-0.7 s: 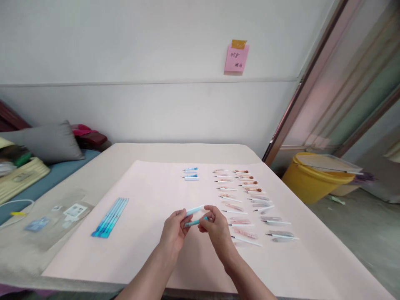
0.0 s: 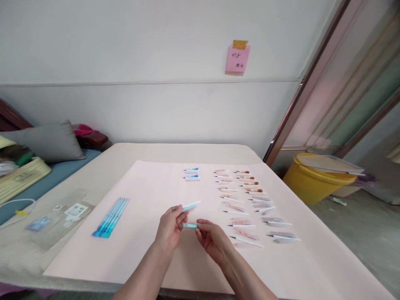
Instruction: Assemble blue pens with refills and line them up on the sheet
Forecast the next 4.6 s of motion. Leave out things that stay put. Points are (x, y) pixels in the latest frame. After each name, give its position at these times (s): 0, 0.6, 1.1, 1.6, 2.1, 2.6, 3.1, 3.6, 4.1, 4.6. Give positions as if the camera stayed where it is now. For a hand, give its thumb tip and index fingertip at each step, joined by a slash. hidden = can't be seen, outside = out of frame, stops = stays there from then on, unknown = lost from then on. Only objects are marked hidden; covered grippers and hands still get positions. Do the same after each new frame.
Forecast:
pale blue pen section with refill: (189, 207) (198, 214) (199, 215) (200, 213) (198, 214) (196, 216) (199, 213) (198, 213) (196, 206) (192, 185)
turquoise pen barrel: (192, 226) (196, 220) (196, 220) (197, 219) (196, 221) (194, 222) (198, 217) (198, 217) (199, 209) (194, 186)
left hand: (184, 205)/(181, 208) (192, 209)/(190, 213) (194, 210)/(191, 213) (195, 213)/(192, 214) (193, 217)/(192, 213) (192, 220)/(195, 214) (192, 209)/(193, 211) (194, 211)/(194, 209) (192, 205)/(190, 204) (192, 183)/(189, 183)
right hand: (198, 224)/(201, 220) (201, 217)/(205, 208) (202, 217)/(206, 212) (203, 216)/(206, 214) (203, 216)/(205, 210) (201, 218)/(202, 212) (204, 214)/(205, 211) (203, 216)/(204, 213) (204, 215)/(209, 204) (202, 217)/(202, 211)

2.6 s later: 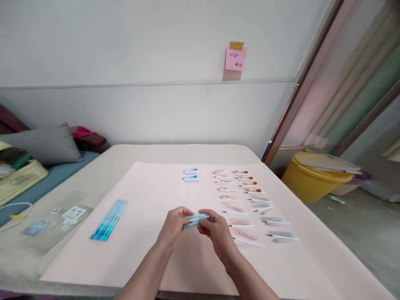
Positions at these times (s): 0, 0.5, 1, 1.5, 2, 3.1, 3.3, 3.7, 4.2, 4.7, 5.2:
pale blue pen section with refill: (195, 217) (198, 214) (196, 214) (195, 207) (191, 186) stops
turquoise pen barrel: (193, 223) (197, 218) (196, 218) (197, 210) (193, 187) stops
turquoise pen barrel: hidden hidden hidden hidden hidden hidden hidden hidden (107, 230) (105, 232) (183, 227)
pale blue pen front section: hidden hidden hidden hidden hidden hidden hidden hidden (120, 208) (118, 210) (177, 204)
left hand: (191, 221)/(193, 215) (191, 211)/(191, 212) (192, 213)/(192, 210) (191, 206)/(189, 205) (191, 184)/(188, 184) (186, 180)/(185, 181) (178, 188)/(176, 190) (159, 212)/(154, 200) (146, 211)/(135, 208) (135, 212)/(134, 210) (179, 207)/(178, 199)
right hand: (199, 219)/(200, 213) (203, 215)/(204, 212) (202, 217)/(203, 214) (202, 216)/(207, 205) (201, 218)/(201, 212) (200, 220)/(199, 215) (199, 222)/(197, 216) (197, 226)/(196, 223) (195, 228)/(193, 227) (194, 227)/(192, 227) (196, 224)/(194, 226)

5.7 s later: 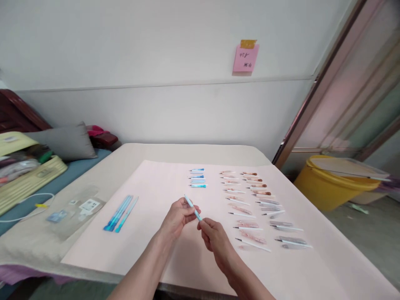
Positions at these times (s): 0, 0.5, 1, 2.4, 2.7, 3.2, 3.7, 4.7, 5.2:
turquoise pen barrel: (200, 219) (201, 219) (200, 221) (208, 211) (213, 217) (217, 215) (211, 219) (207, 224) (207, 225)
pale blue pen front section: (190, 203) (190, 204) (190, 208) (186, 204) (188, 205) (182, 203) (198, 217) (202, 221) (201, 219)
white pen refill: hidden hidden hidden (197, 212) (201, 214) (206, 213) (200, 214) (205, 221) (203, 220)
left hand: (196, 208)/(193, 205) (191, 201)/(191, 200) (189, 200)/(187, 202) (186, 201)/(184, 201) (188, 202)/(186, 203) (182, 203)/(179, 202) (199, 212)/(201, 209) (208, 224)/(207, 220) (208, 219)/(207, 219)
right hand: (200, 223)/(200, 230) (202, 222)/(204, 231) (201, 225)/(204, 233) (208, 214)/(204, 221) (213, 212)/(206, 216) (215, 209)/(211, 215) (209, 214)/(205, 220) (205, 223)/(200, 223) unknown

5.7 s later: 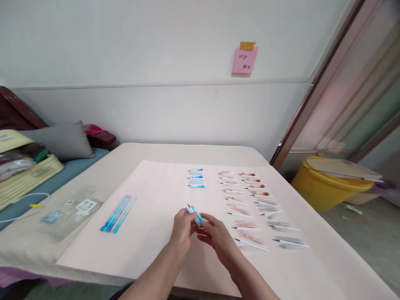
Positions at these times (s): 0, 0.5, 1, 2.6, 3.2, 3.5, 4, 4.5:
turquoise pen barrel: (199, 216) (200, 216) (202, 217) (199, 189) stops
pale blue pen front section: (194, 217) (194, 216) (196, 219) (199, 194) (198, 198) (198, 198) (197, 194) (197, 194)
white pen refill: (195, 214) (196, 215) (199, 217) (203, 192) stops
left hand: (199, 213)/(196, 212) (198, 213)/(196, 214) (193, 209)/(193, 210) (193, 187)/(190, 186) (188, 213)/(188, 216) (198, 215)/(201, 215) (205, 205)/(205, 196) (205, 208)/(204, 203)
right hand: (202, 219)/(198, 214) (198, 220)/(197, 214) (205, 222)/(200, 214) (204, 221)/(201, 217) (202, 225)/(197, 225) (203, 228)/(199, 229) stops

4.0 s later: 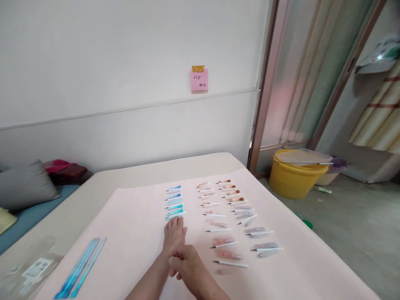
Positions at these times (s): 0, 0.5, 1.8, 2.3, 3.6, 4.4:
turquoise pen barrel: (81, 281) (81, 281) (81, 281) hidden (170, 250) (171, 251)
pale blue pen front section: (99, 250) (99, 250) (99, 250) hidden (162, 239) (161, 238)
left hand: (184, 228)/(183, 218) (183, 232)/(183, 225) (148, 242)/(144, 231) (119, 242)/(112, 236) (156, 234)/(157, 238) (156, 235)/(155, 240)
right hand: (175, 263)/(168, 267) (174, 262)/(168, 267) (173, 257)/(170, 260) (171, 263)/(168, 268) (168, 260)/(169, 271) (166, 258)/(166, 266)

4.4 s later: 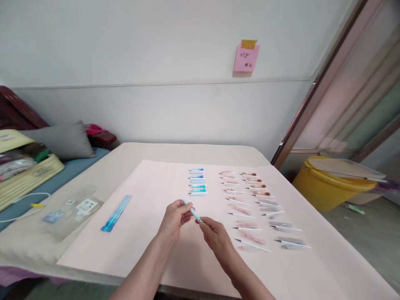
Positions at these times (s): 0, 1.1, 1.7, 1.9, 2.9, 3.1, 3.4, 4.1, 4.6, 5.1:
turquoise pen barrel: (199, 219) (213, 215) (212, 214) (209, 217) (207, 219) (206, 219) (207, 219) (202, 213) stops
pale blue pen front section: (189, 207) (183, 205) (203, 217) (201, 218) (202, 219) (201, 218) (201, 219) (196, 214) (199, 217) (201, 216)
left hand: (191, 202)/(188, 206) (183, 200)/(182, 203) (199, 208)/(197, 212) (199, 210)/(197, 212) (207, 219)/(205, 219) (206, 218)/(204, 219) (207, 220)/(204, 220) (194, 205)/(192, 209) (197, 207)/(196, 211) (198, 208)/(197, 212)
right hand: (200, 222)/(198, 229) (211, 218)/(208, 217) (211, 217)/(208, 214) (208, 220)/(204, 219) (207, 217)/(205, 226) (207, 219)/(205, 228) (209, 219)/(206, 229) (210, 214)/(206, 214) (208, 216)/(207, 213) (208, 216)/(208, 213)

